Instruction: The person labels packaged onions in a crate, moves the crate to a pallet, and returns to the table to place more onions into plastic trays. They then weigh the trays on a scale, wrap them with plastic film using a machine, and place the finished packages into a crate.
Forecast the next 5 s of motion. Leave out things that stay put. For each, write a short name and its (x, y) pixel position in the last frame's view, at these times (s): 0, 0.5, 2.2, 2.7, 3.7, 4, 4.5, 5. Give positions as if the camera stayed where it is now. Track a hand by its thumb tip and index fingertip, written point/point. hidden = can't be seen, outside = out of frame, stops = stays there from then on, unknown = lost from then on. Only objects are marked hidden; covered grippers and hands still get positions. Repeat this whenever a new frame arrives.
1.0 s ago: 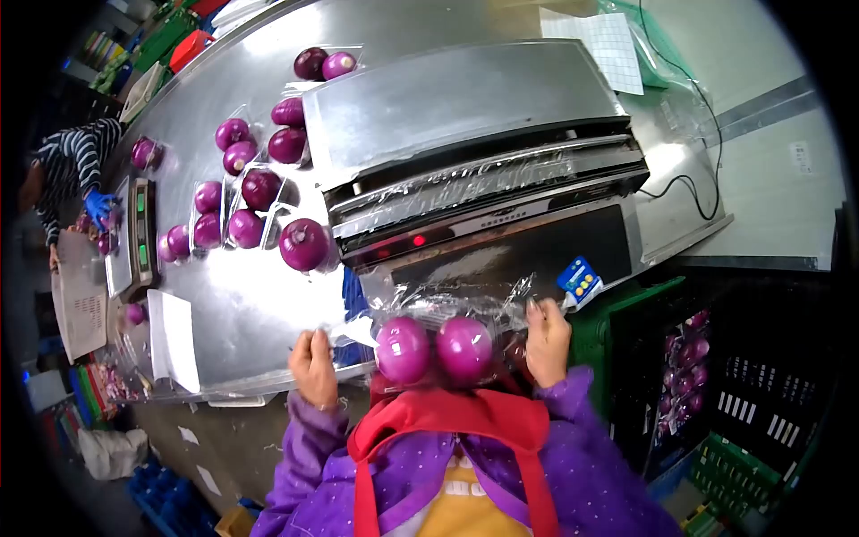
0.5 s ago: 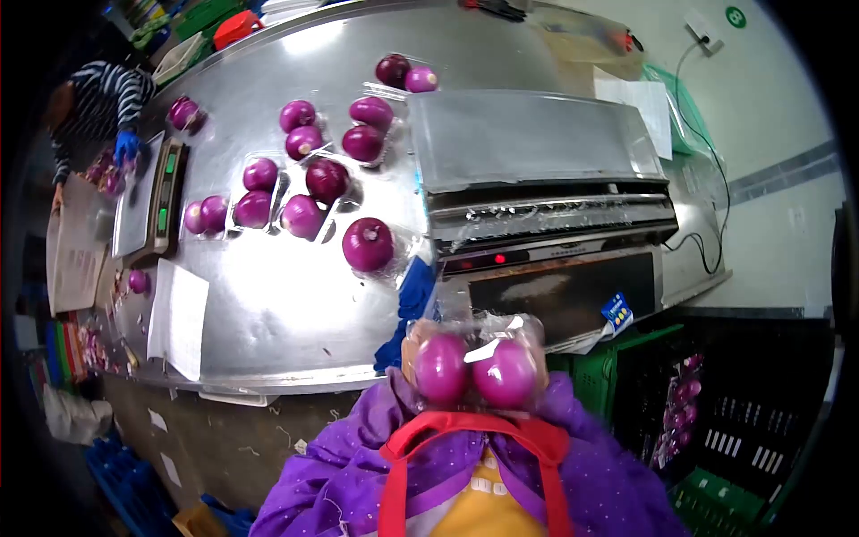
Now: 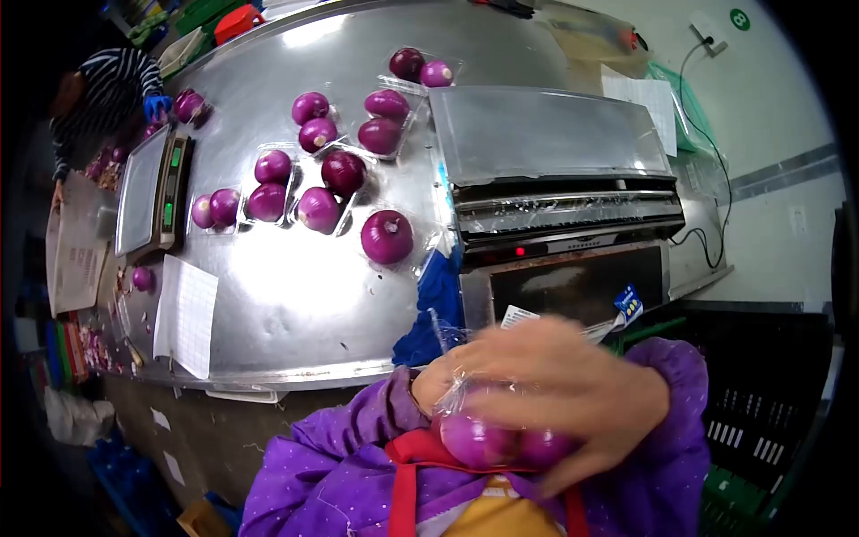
wrapped clear tray of two red onions: (507, 430) (607, 414) (663, 451) hidden hidden hidden hidden hidden
clear tray of two red onions: (270, 185) (270, 185) (270, 185) (270, 185) (278, 192) (299, 160) (563, 147) (552, 143)
left hand: (482, 366)/(492, 365) (591, 362)/(613, 372) (677, 442)/(689, 438) (732, 383)/(739, 368) (252, 217)/(256, 214) (234, 187)/(252, 177) (546, 110)/(544, 120) (479, 228)/(516, 213)
right hand: (532, 446)/(492, 354) (652, 410)/(632, 380) (652, 455)/(650, 462) (712, 398)/(708, 389) (252, 168)/(260, 156) (297, 118)/(306, 102) (623, 121)/(608, 122) (647, 197)/(639, 194)

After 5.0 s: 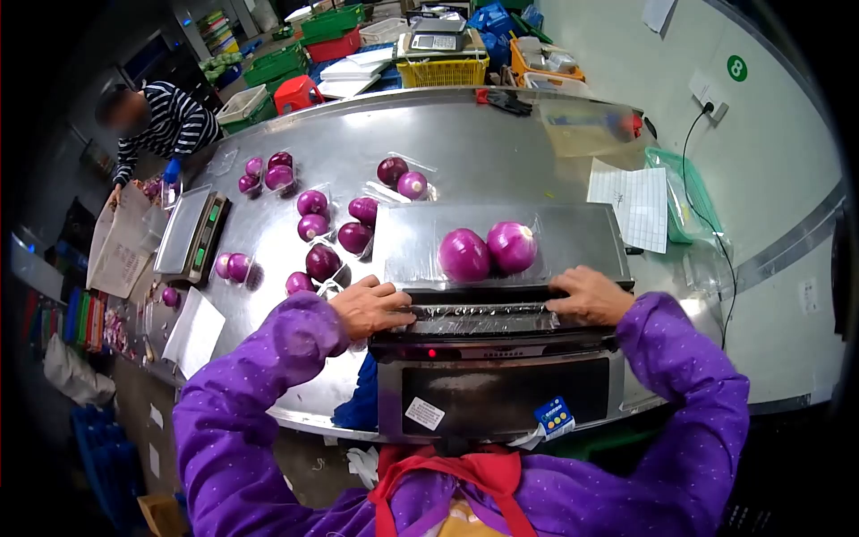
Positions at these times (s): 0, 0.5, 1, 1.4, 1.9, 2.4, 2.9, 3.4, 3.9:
clear tray of two red onions: (487, 252) (487, 252) (487, 252) (491, 305) (470, 408) (435, 435) (417, 439) (398, 491) (423, 491)
sheet of clear plastic wrap film: (481, 317) (504, 251) (487, 239) (490, 295) (471, 402) (439, 422) (422, 432) (390, 480) (438, 498)
left hand: (378, 327)/(410, 319) (332, 248)/(336, 246) (440, 222)/(445, 199) (416, 257)/(447, 286) (389, 397)/(413, 402) (353, 391)/(353, 408) (391, 397)/(387, 401) (374, 462)/(398, 462) (399, 458)/(432, 450)
right hand: (566, 307)/(553, 305) (697, 244)/(684, 236) (540, 222)/(533, 204) (580, 273)/(546, 289) (558, 388)/(535, 394) (526, 437)/(515, 447) (467, 441)/(452, 436) (430, 449)/(425, 432) (474, 522)/(472, 484)

